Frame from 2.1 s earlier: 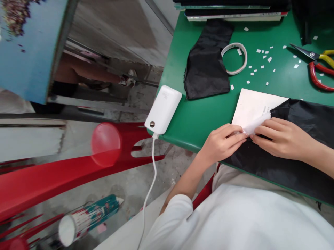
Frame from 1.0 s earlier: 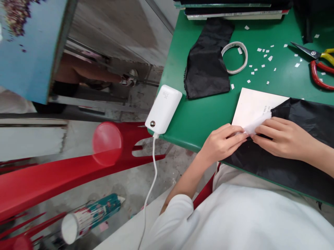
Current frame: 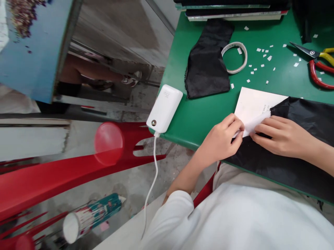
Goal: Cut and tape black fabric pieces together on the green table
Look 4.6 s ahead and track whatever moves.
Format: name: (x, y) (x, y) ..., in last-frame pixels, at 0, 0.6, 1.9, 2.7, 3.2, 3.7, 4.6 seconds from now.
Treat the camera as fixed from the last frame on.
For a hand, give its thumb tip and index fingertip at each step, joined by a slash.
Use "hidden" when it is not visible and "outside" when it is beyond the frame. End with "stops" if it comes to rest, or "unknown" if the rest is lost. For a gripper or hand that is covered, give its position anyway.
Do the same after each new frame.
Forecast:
left hand: (241, 131)/(243, 134) (244, 131)/(243, 132) (249, 142)/(249, 129) (252, 148)/(251, 138) (253, 152)/(254, 144) (249, 149)/(253, 149) (246, 146)/(251, 150)
right hand: (257, 135)/(256, 138) (257, 135)/(257, 139) (256, 162)/(257, 161) (255, 148)/(270, 169) unknown

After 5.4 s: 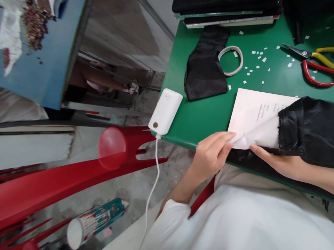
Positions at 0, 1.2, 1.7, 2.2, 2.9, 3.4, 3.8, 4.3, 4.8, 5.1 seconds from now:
left hand: (232, 143)/(237, 137) (231, 169)/(234, 126) (232, 150)/(244, 139) (232, 141)/(235, 148) (225, 134)/(229, 124) (234, 129)/(234, 110) (237, 128)/(230, 103) (234, 121)/(235, 104) (237, 116)/(226, 132) (237, 116)/(230, 130)
right hand: (249, 147)/(244, 139) (250, 148)/(248, 151) (254, 169)/(251, 163) (264, 126)/(247, 127) (248, 100)/(254, 98) (236, 89)/(258, 89) (234, 82)/(256, 90) (233, 81)/(254, 89) (236, 81)/(250, 88) (238, 82)/(250, 88)

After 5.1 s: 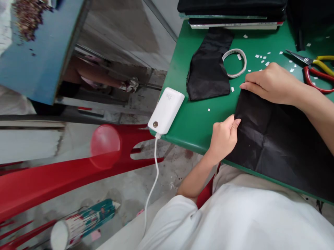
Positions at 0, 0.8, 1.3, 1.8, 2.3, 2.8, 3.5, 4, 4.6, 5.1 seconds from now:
book covered in black fabric: (281, 139) (282, 140) (282, 141) (281, 140) (281, 141) (289, 141) stops
left hand: (240, 118)/(232, 131) (240, 122)/(227, 132) (226, 130)/(224, 129) (233, 136)/(228, 135) (232, 119)/(233, 121) (256, 135)/(257, 110) (256, 137)/(255, 110) (245, 144)/(241, 116) (245, 145)/(241, 117) (247, 148)/(241, 116)
right hand: (242, 85)/(253, 91) (243, 87)/(254, 95) (244, 83)/(262, 89) (243, 82)/(254, 92) (244, 89)/(253, 93) (243, 87)/(253, 93) (248, 80)/(251, 90) (260, 84)/(253, 85) (240, 117)/(238, 95) (253, 118)/(250, 93)

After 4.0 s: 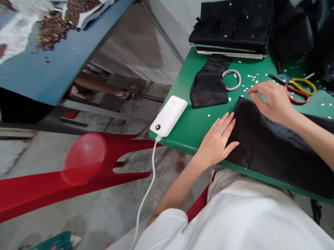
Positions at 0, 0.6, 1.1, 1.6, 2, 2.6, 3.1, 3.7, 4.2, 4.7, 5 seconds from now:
left hand: (240, 143)/(237, 120) (240, 146)/(237, 122) (242, 148)/(236, 121) (243, 144)/(239, 120) (262, 127)/(262, 105) (262, 122)/(254, 98) (260, 120)/(255, 98) (259, 119)/(255, 98) (259, 119)/(256, 98) (257, 106)/(248, 85) (250, 91)/(249, 101)
right hand: (250, 94)/(246, 95) (235, 121)/(233, 104) (246, 122)/(243, 103) (307, 125)/(312, 107) (309, 125)/(311, 106) (320, 125)/(317, 112) (333, 153)/(333, 134) outside (306, 112)/(308, 112) (330, 102)/(316, 113) outside/(327, 117)

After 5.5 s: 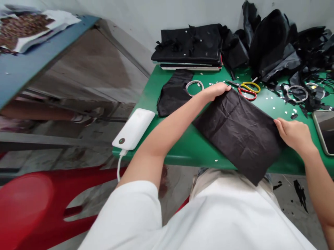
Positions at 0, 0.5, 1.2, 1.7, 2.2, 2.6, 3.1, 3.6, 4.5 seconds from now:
book covered in black fabric: (243, 132) (238, 127) (235, 129) stops
small black fabric piece: (174, 94) (174, 94) (174, 94) (174, 94) (174, 94) (174, 94) (174, 94) (171, 93) (227, 95)
scissors with red and yellow handles: (245, 89) (245, 89) (245, 89) (245, 89) (262, 88) (261, 88) (270, 87) (249, 99) (252, 108)
left hand: (230, 88)/(231, 93) (257, 84)/(255, 86) (260, 84)/(256, 80) (258, 86)/(261, 77) (258, 79)/(258, 73) (257, 85)/(253, 87) (256, 90)/(251, 93) (211, 82)/(207, 73) (221, 101)/(234, 97)
right hand: (276, 122)/(279, 127) (271, 140)/(273, 146) (268, 144)/(268, 150) (265, 116)/(270, 120) (262, 94)/(261, 85) (262, 94)/(266, 88) (270, 96)/(272, 97) (237, 104)/(245, 106) (252, 89)/(244, 94)

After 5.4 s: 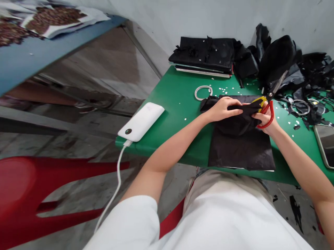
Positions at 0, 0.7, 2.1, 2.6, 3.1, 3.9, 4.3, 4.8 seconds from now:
small black fabric piece: (235, 115) (229, 117) (237, 107) (242, 110) (242, 109) (243, 106) (243, 101) (245, 102)
scissors with red and yellow handles: (268, 103) (269, 101) (289, 95) (301, 93) (299, 92) (288, 88) (263, 108) (266, 109)
left hand: (243, 110)/(242, 108) (231, 92)/(224, 98) (215, 107)/(203, 100) (216, 107)/(212, 104) (214, 104)/(211, 102) (226, 100)/(224, 98) (222, 93)/(223, 90) (231, 97)/(232, 95)
right hand: (250, 113)/(254, 107) (253, 110)/(260, 106) (271, 100)/(278, 99) (282, 95)/(292, 95) (281, 95)/(292, 96) (272, 94)/(289, 93) (249, 110)/(257, 114) (247, 109)/(257, 112)

